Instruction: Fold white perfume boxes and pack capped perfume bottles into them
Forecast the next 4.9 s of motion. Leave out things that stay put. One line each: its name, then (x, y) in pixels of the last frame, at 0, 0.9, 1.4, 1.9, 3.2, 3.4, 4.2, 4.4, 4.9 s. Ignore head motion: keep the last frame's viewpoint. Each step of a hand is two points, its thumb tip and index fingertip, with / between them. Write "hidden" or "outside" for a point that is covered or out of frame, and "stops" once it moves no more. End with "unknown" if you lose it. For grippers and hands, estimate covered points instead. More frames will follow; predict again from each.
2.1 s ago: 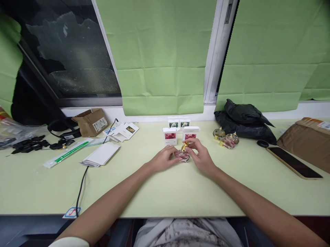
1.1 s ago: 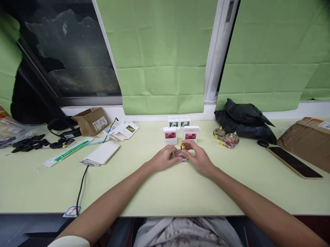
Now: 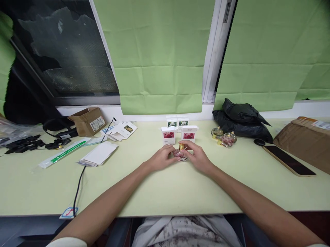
pink glass perfume bottle: (180, 154) (179, 154) (180, 154) (178, 154) (181, 155) (181, 154) (187, 140) stops
gold perfume cap: (181, 146) (182, 147) (182, 147) (182, 147) (182, 147) (182, 148) (198, 140) stops
white perfume box with red flower picture: (169, 135) (169, 135) (169, 135) (169, 135) (172, 137) (171, 137) (176, 146) (178, 148) (179, 148)
left hand: (181, 159)/(176, 157) (182, 163)/(178, 157) (180, 159)/(177, 156) (181, 160)/(178, 156) (164, 141)/(170, 138) (163, 142)/(169, 139) (168, 146)/(176, 144) (169, 148)/(177, 146) (170, 148)/(176, 146)
right hand: (183, 151)/(179, 144) (182, 153)/(180, 142) (181, 154)/(180, 144) (182, 154)/(180, 144) (181, 155)/(180, 150) (182, 155)/(181, 151) (192, 144)/(193, 137) stops

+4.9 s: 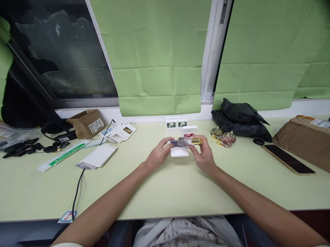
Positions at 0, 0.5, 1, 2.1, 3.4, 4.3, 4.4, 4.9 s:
pink glass perfume bottle: (184, 142) (182, 142) (180, 145) (180, 146) (176, 152) stops
gold perfume cap: (196, 141) (193, 139) (190, 142) (189, 143) hidden hidden hidden hidden
white perfume box with red flower picture: (178, 149) (181, 149) (179, 151) (180, 150) (177, 154) stops
left hand: (169, 149)/(175, 147) (173, 150)/(173, 139) (173, 152)/(175, 144) (174, 152)/(176, 145) (181, 158)/(182, 145) (180, 159)/(182, 145) (181, 161)/(183, 146) (181, 163)/(182, 147)
right hand: (190, 145)/(192, 138) (188, 145)/(188, 137) (186, 148)/(186, 141) (189, 146)/(188, 140) (184, 152)/(179, 145) (185, 155)/(177, 152) (186, 155)/(178, 151) (184, 155)/(179, 149)

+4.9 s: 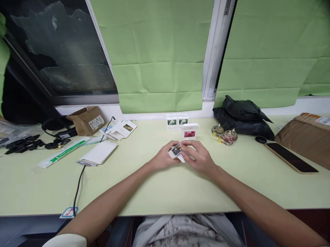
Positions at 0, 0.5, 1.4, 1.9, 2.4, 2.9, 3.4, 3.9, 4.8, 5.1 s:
left hand: (181, 161)/(182, 145) (183, 163)/(183, 145) (178, 150)/(173, 141) (175, 148)/(162, 140) (173, 146)/(172, 142) (170, 144)/(171, 145) (176, 149)/(172, 138) (184, 162)/(183, 144) (185, 168)/(183, 148) (185, 167)/(184, 148)
right hand: (185, 153)/(180, 147) (183, 155)/(178, 149) (184, 150)/(181, 143) (182, 150)/(180, 142) (183, 147)/(191, 133) (185, 147)/(183, 136) (186, 146)/(180, 137) (187, 146)/(182, 143) (185, 148)/(183, 149) (186, 149)/(182, 150)

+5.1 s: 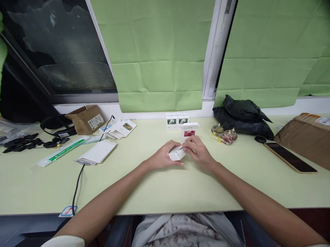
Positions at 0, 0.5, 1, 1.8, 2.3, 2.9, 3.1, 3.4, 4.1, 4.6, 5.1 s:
left hand: (185, 167)/(184, 147) (183, 167)/(185, 148) (182, 163)/(185, 147) (181, 157)/(183, 145) (179, 154)/(178, 146) (178, 154)/(178, 144) (176, 155)/(181, 143) (182, 161)/(182, 145) (182, 159)/(181, 144) stops
right hand: (185, 148)/(182, 150) (184, 152)/(179, 153) (181, 150)/(179, 151) (182, 144)/(183, 146) (183, 143)/(182, 144) (183, 145)/(180, 145) (184, 145)/(180, 146) (182, 148)/(179, 145) (184, 145)/(183, 144) (185, 144)/(185, 142) (183, 145)/(185, 139)

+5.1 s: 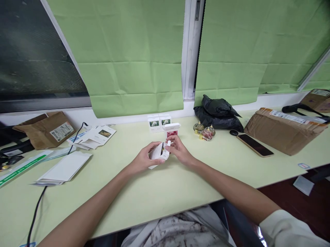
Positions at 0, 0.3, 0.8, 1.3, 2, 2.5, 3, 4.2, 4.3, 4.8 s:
white perfume box with red flower picture: (159, 154) (160, 153) (160, 153) (161, 154) (161, 154) (161, 153) (162, 150) (151, 139) stops
left hand: (165, 161)/(163, 145) (165, 159)/(164, 143) (165, 158)/(165, 143) (167, 161)/(166, 145) (168, 162)/(166, 145) (161, 154)/(162, 140) (159, 151)/(160, 143) (150, 144)/(146, 141) stops
right hand: (166, 147)/(168, 141) (166, 146)/(168, 143) (165, 147)/(166, 146) (164, 150)/(167, 145) (162, 152)/(167, 145) (168, 146)/(163, 142) (168, 146)/(165, 141) (169, 151)/(168, 151) (169, 152)/(167, 154) (170, 153)/(169, 155)

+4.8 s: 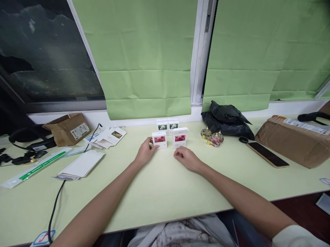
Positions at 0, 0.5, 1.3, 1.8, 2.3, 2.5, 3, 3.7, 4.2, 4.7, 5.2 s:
pink glass perfume bottle: (216, 141) (216, 141) (216, 141) (218, 141) hidden hidden hidden (175, 155) (173, 156) (170, 155) (169, 155)
gold perfume cap: (208, 143) (208, 143) (208, 143) (208, 143) (208, 143) (208, 143) (208, 143) (208, 143) (205, 148) (202, 152) (194, 154)
left hand: (159, 145)/(155, 141) (162, 150)/(158, 155) (166, 158)/(161, 161) (166, 158)/(161, 161) (166, 157)/(162, 161) (166, 157)/(162, 161) (166, 157)/(161, 161) (174, 163)/(170, 159) (171, 160)/(169, 159) (168, 158)/(165, 158) (167, 158)/(163, 159)
right hand: (177, 156)/(176, 158) (181, 157)/(179, 158) (189, 149)/(189, 150) (203, 138)/(204, 132) (207, 140)/(206, 135) (205, 140)/(202, 135) (193, 142)/(189, 141) (175, 153)/(174, 148) (184, 143)/(183, 144) (204, 140)/(204, 142) (195, 140)/(195, 146)

